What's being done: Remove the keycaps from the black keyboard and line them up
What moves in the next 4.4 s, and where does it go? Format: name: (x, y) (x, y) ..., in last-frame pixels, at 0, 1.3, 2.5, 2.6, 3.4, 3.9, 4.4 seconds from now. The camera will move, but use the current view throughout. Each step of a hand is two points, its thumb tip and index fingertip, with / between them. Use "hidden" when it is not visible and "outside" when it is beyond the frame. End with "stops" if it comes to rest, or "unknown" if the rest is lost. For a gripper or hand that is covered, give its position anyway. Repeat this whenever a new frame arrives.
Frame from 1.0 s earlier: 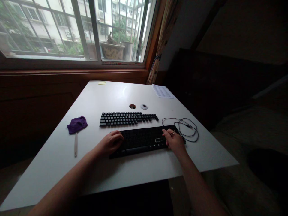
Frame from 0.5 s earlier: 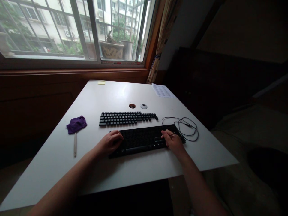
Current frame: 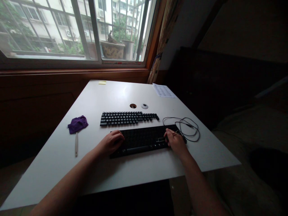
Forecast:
metal wire keycap puller: (168, 136) (166, 137) (169, 135) (168, 136) (138, 136) (132, 138) (130, 134)
long black keycap: (160, 140) (159, 139) (161, 139) (159, 140) (130, 137) (127, 139) (126, 136)
left hand: (122, 140)/(124, 142) (122, 140)/(124, 142) (123, 141)/(125, 142) (122, 141)/(125, 142) (126, 144)/(129, 135) (125, 143)/(126, 140) (123, 141)/(122, 139)
right hand: (167, 130)/(165, 137) (159, 135)/(161, 141) (165, 131)/(165, 137) (164, 132)/(163, 138) (141, 129)/(138, 134) (136, 131)/(133, 133) (133, 137)/(133, 132)

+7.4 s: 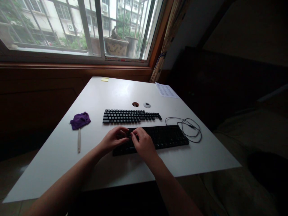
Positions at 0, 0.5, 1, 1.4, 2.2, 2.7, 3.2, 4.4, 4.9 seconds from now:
metal wire keycap puller: (134, 136) (133, 136) (133, 137) (139, 133) (136, 136) (140, 132) (150, 124) hidden hidden
long black keycap: (129, 134) (127, 135) (118, 124) (123, 127) (128, 134) (133, 131) (146, 124) stops
left hand: (128, 139)/(127, 131) (126, 136)/(128, 133) (117, 125)/(117, 122) (121, 131)/(119, 126) (125, 137)/(124, 133) (125, 136)/(126, 131) (121, 131)/(122, 130) (121, 133)/(123, 133) (121, 133)/(123, 133)
right hand: (133, 134)/(133, 137) (132, 135)/(132, 138) (134, 137)/(134, 141) (137, 133)/(140, 131) (132, 138)/(131, 134) (138, 133)/(136, 130) (150, 124)/(148, 122) (143, 128)/(144, 123) (142, 127)/(144, 122)

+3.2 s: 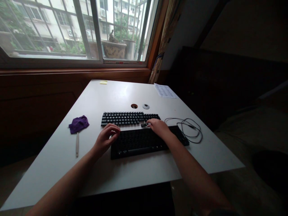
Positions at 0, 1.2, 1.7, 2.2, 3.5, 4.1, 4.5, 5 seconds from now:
right hand: (149, 125)/(147, 124) (142, 130)/(143, 125) (141, 129)/(143, 124) (141, 129)/(143, 124) (142, 127)/(137, 121) (142, 127)/(138, 122) (142, 126)/(138, 121) (146, 126)/(144, 123)

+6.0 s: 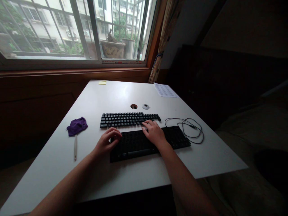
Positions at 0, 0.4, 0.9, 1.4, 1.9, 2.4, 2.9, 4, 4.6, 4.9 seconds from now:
metal wire keycap puller: hidden hidden hidden hidden (132, 150) (134, 148) (140, 145) (144, 149) (190, 145) (189, 143)
left hand: (119, 139)/(121, 139) (119, 139)/(122, 139) (119, 139)/(121, 138) (122, 142)/(125, 140) (126, 151)/(131, 150) (124, 147)/(126, 147) (121, 144)/(124, 142) (125, 152)/(127, 150) (125, 149)/(127, 150) (125, 148)/(127, 149)
right hand: (144, 128)/(142, 123) (143, 128)/(142, 124) (146, 126)/(145, 121) (147, 141)/(147, 145) (133, 149)/(134, 151) (135, 148)/(136, 149) (146, 148)/(145, 147) (148, 150)/(146, 148) (185, 140)/(184, 139) (184, 139)/(183, 139)

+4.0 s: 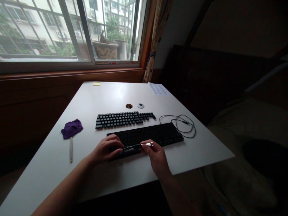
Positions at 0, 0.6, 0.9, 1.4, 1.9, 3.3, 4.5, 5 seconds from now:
metal wire keycap puller: (139, 146) (182, 139) (181, 138) (180, 136) (178, 135) (175, 134) (139, 138) (134, 140)
small black keycap: hidden hidden hidden hidden hidden (168, 138) (128, 140) (124, 141)
left hand: (121, 150)/(123, 148) (121, 147)/(123, 148) (121, 147)/(123, 148) (121, 147)/(123, 148) (121, 147)/(123, 148) (121, 147)/(123, 148) (122, 146)/(126, 139) (121, 144)/(122, 139)
right hand: (144, 146)/(141, 145) (177, 135)/(177, 134) (176, 134)/(176, 134) (175, 133)/(175, 134) (173, 132)/(173, 135) (172, 133)/(173, 134) (137, 138)/(135, 137) (131, 141)/(130, 139)

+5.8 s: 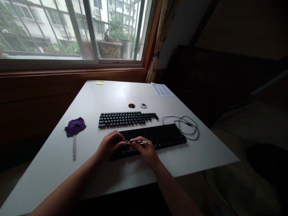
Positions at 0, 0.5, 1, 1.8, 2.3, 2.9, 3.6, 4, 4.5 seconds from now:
metal wire keycap puller: (136, 142) (136, 142) (135, 143) (137, 148) (134, 154) (134, 154) (133, 155) (133, 154) (153, 125)
small black keycap: (127, 142) (127, 142) (126, 140) (128, 141) (126, 144) (126, 145) (126, 145) (125, 145) (149, 121)
left hand: (126, 143)/(123, 140) (126, 143)/(125, 139) (123, 141)/(123, 134) (123, 142)/(123, 132) (124, 145)/(125, 132) (124, 146)/(126, 133) (124, 146)/(126, 134) (124, 146)/(126, 135) (120, 137)/(122, 135)
right hand: (133, 144)/(131, 142) (132, 143)/(131, 141) (131, 146)/(130, 144) (136, 146)/(131, 143) (129, 148)/(126, 145) (127, 149)/(126, 145) (127, 148)/(126, 145) (127, 149)/(125, 145) (151, 124)/(149, 123)

